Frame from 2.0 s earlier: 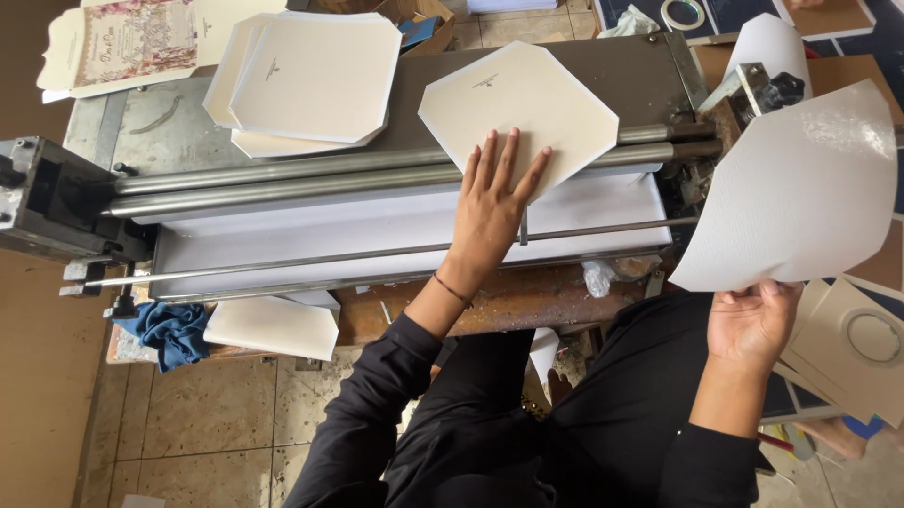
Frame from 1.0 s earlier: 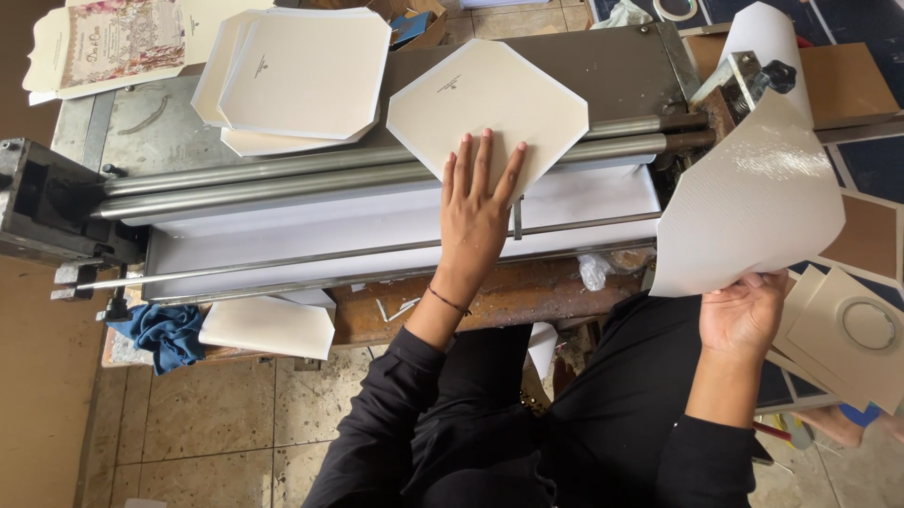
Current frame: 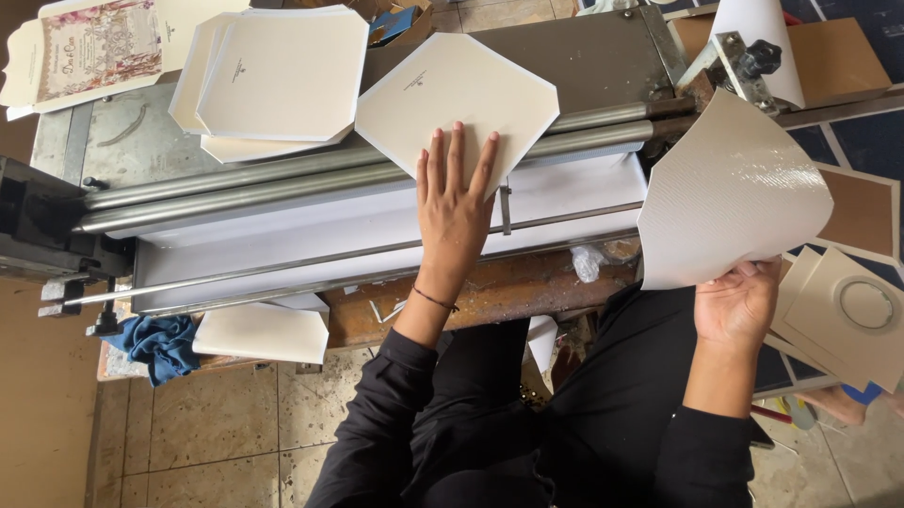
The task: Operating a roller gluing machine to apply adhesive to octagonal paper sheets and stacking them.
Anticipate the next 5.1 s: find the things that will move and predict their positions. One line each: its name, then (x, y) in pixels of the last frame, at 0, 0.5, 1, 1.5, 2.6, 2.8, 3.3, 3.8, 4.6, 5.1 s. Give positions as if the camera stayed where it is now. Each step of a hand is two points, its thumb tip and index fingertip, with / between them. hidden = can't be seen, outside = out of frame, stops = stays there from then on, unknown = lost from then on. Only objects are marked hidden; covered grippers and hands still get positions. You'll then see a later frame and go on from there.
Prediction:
cream octagonal paper sheet: (732, 195) (736, 195) (739, 203) (744, 209) outside outside (710, 21) stops
left hand: (488, 187)/(493, 135) (499, 183)/(489, 132) (494, 184)/(486, 133) (491, 185)/(482, 135) (502, 190)/(489, 138) (504, 191)/(492, 138) (512, 194)/(495, 143) (524, 198)/(500, 139) stops
right hand: (736, 269)/(764, 265) (739, 267)/(763, 266) (739, 267)/(766, 266) (742, 267)/(769, 264) (898, 8)/(889, 3) (803, 46)/(789, 68) (828, 154)/(864, 141) (718, 289)/(757, 264) (709, 284)/(730, 264) (709, 284)/(714, 268)

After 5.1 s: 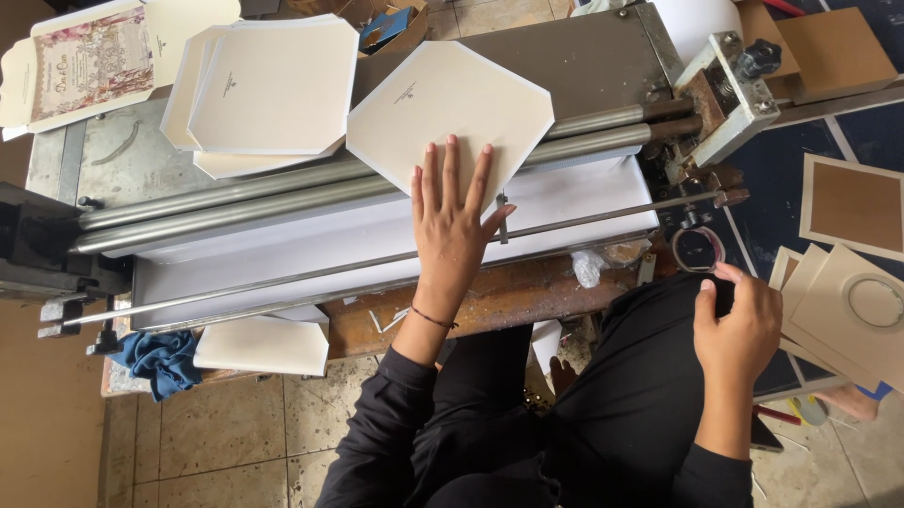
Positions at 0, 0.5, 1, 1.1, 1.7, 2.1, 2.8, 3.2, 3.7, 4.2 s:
cream octagonal paper sheet: (449, 123) (448, 124) (448, 126) (447, 127) (446, 127) (448, 128) (448, 127) (470, 116) (461, 68) (484, 113)
left hand: (517, 205)/(488, 146) (516, 204)/(486, 147) (515, 205)/(486, 149) (516, 205)/(486, 149) (513, 210)/(485, 149) (513, 208)/(486, 151) (521, 211)/(485, 150) (530, 211)/(497, 138) (505, 92)/(478, 91) (432, 114)/(397, 71)
right hand: (714, 285)/(718, 269) (714, 285)/(713, 273) (716, 285)/(707, 275) (716, 284)/(707, 275) (715, 285)/(708, 275) (716, 284)/(707, 274) (716, 286)/(707, 276) (716, 284)/(706, 275) (715, 284)/(707, 274) (648, 251)/(654, 229)

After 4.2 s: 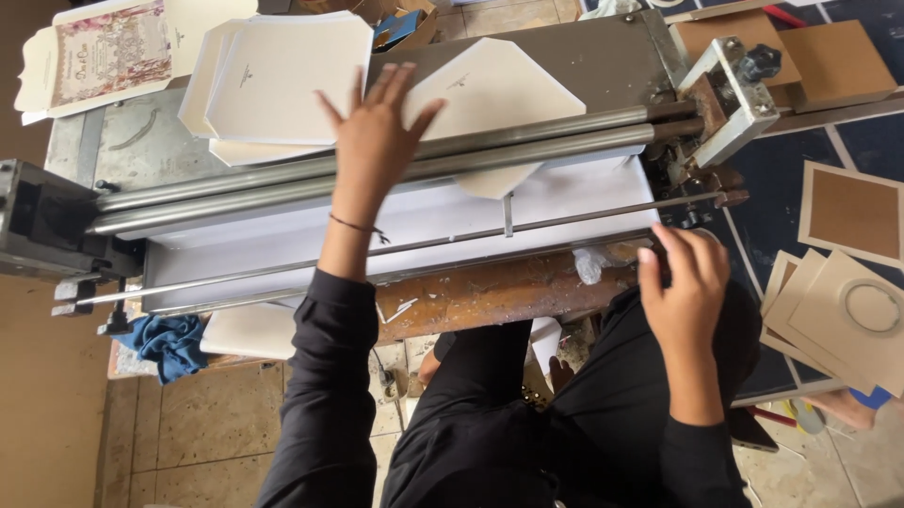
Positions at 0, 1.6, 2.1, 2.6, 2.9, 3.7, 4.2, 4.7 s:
cream octagonal paper sheet: (492, 110) hidden (863, 26) stops
cream octagonal paper sheet: (290, 78) (306, 74) (308, 72) (465, 67) (487, 103) (516, 227) (720, 109) (855, 3)
cream octagonal paper sheet: hidden hidden hidden (284, 78) (284, 78) (286, 82) (301, 78) (310, 79)
left hand: (442, 109)/(408, 67) (348, 116)/(319, 123) (337, 101)/(337, 92) (510, 110)/(483, 81) (497, 123)/(474, 81) (345, 101)/(318, 90) (352, 87)/(336, 60) (347, 110)/(347, 79)

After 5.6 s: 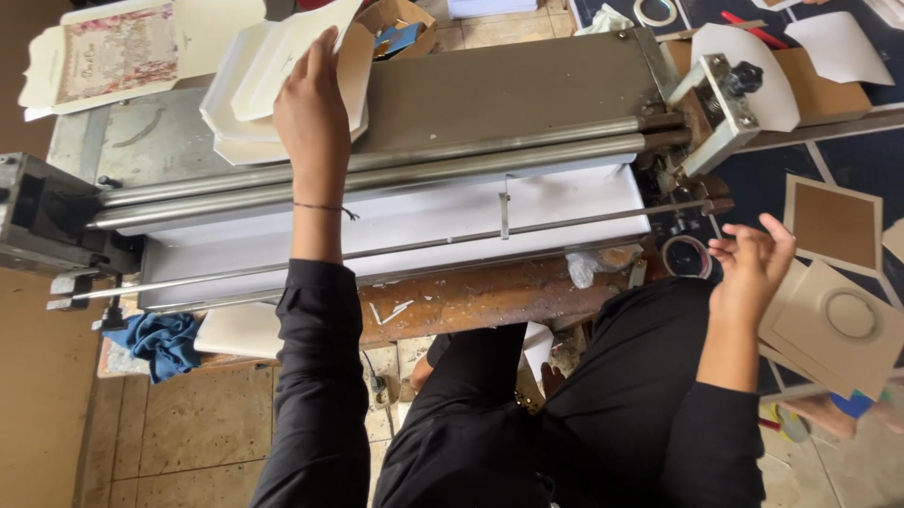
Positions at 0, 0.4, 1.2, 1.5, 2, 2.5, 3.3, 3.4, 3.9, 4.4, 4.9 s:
cream octagonal paper sheet: (297, 59) (309, 64) (248, 51) (354, 55) (475, 79) (502, 136) (548, 203) (578, 206) (762, 81) (863, 13) (803, 64)
cream octagonal paper sheet: hidden hidden (316, 77) (316, 77) (316, 77) (316, 77) (287, 68) (284, 67) (318, 16) outside outside
left hand: (330, 59)/(331, 37) (313, 71)/(313, 94) (259, 32)/(274, 37) (343, 25)/(364, 26) (494, 125)/(479, 96) (385, 99)/(352, 78) (380, 139)/(356, 97) (380, 137)/(355, 95) (371, 122)/(353, 92) (365, 111)/(349, 87) (354, 104)/(338, 86)
right hand: (744, 233)/(763, 219) (731, 229)/(746, 213) (731, 230)/(736, 214) (732, 229)/(736, 214) (732, 229)/(738, 214) (560, 240)/(582, 210) (651, 228)/(626, 234) (695, 219)/(676, 221) unknown

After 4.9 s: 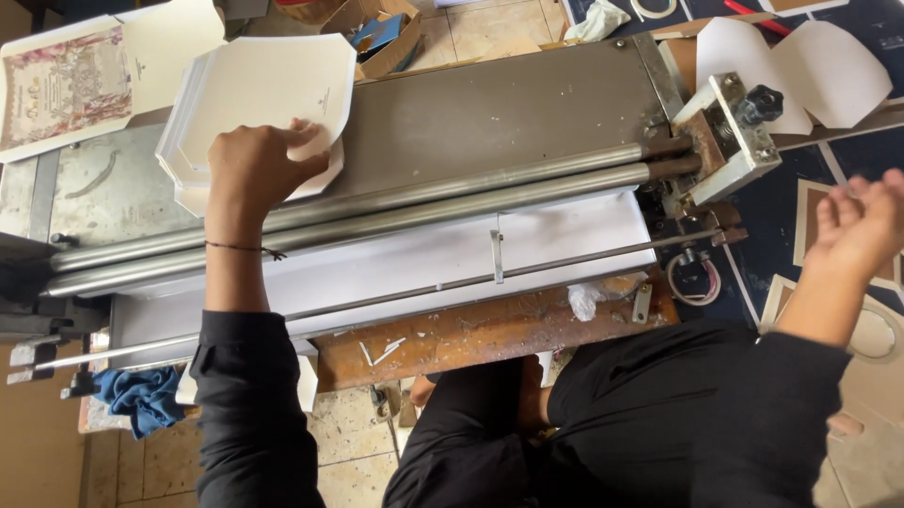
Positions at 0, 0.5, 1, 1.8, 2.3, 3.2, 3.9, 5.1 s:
cream octagonal paper sheet: (271, 107) (249, 135) (245, 152) (277, 152) (284, 143) (290, 134) (290, 129) (298, 128)
left hand: (325, 154)/(306, 131) (309, 145)/(301, 157) (291, 157)/(287, 171) (349, 157)/(320, 136) (337, 154)/(331, 135) (335, 160)/(322, 131) (331, 160)/(323, 130) (346, 127)/(337, 132)
right hand: (873, 189)/(890, 170) (801, 297)/(773, 307) (754, 272)/(725, 308) (739, 271)/(716, 302) stops

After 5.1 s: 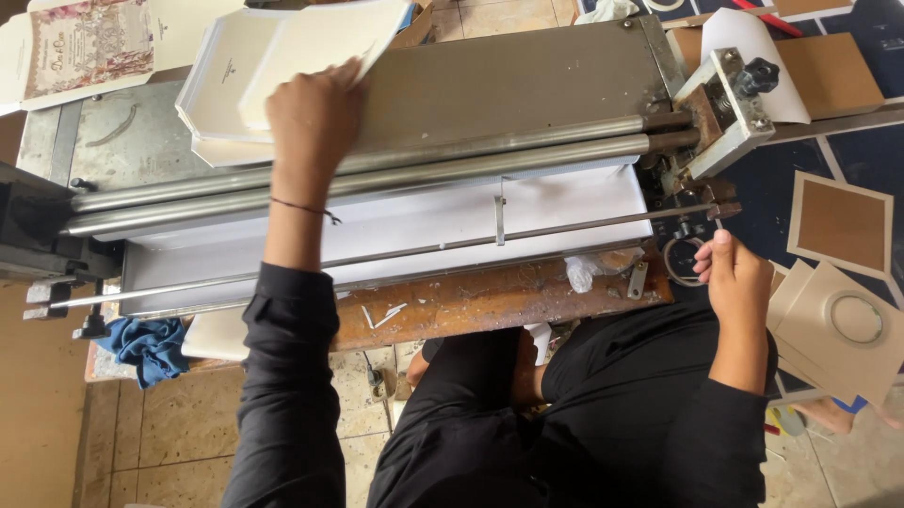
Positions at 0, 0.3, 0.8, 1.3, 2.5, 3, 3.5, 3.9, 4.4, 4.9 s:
cream octagonal paper sheet: (322, 59) (449, 62) (504, 123) (517, 207) hidden (840, 114) (835, 144) stops
cream octagonal paper sheet: (247, 73) (247, 73) (247, 73) (272, 83) (284, 68) (279, 68) (277, 71) (427, 62) (467, 104) (487, 182)
left hand: (362, 75)/(353, 81) (498, 109)/(478, 94) (466, 106)/(457, 81) (367, 134)/(331, 86) (326, 105)/(322, 94) (333, 108)/(321, 91) (326, 87)/(321, 87) (476, 98)/(467, 84) (491, 128)/(480, 112) (367, 136)/(327, 85)
right hand: (724, 231)/(699, 261) (724, 232)/(700, 261) (654, 241)/(652, 229) (570, 249)/(562, 243) unknown

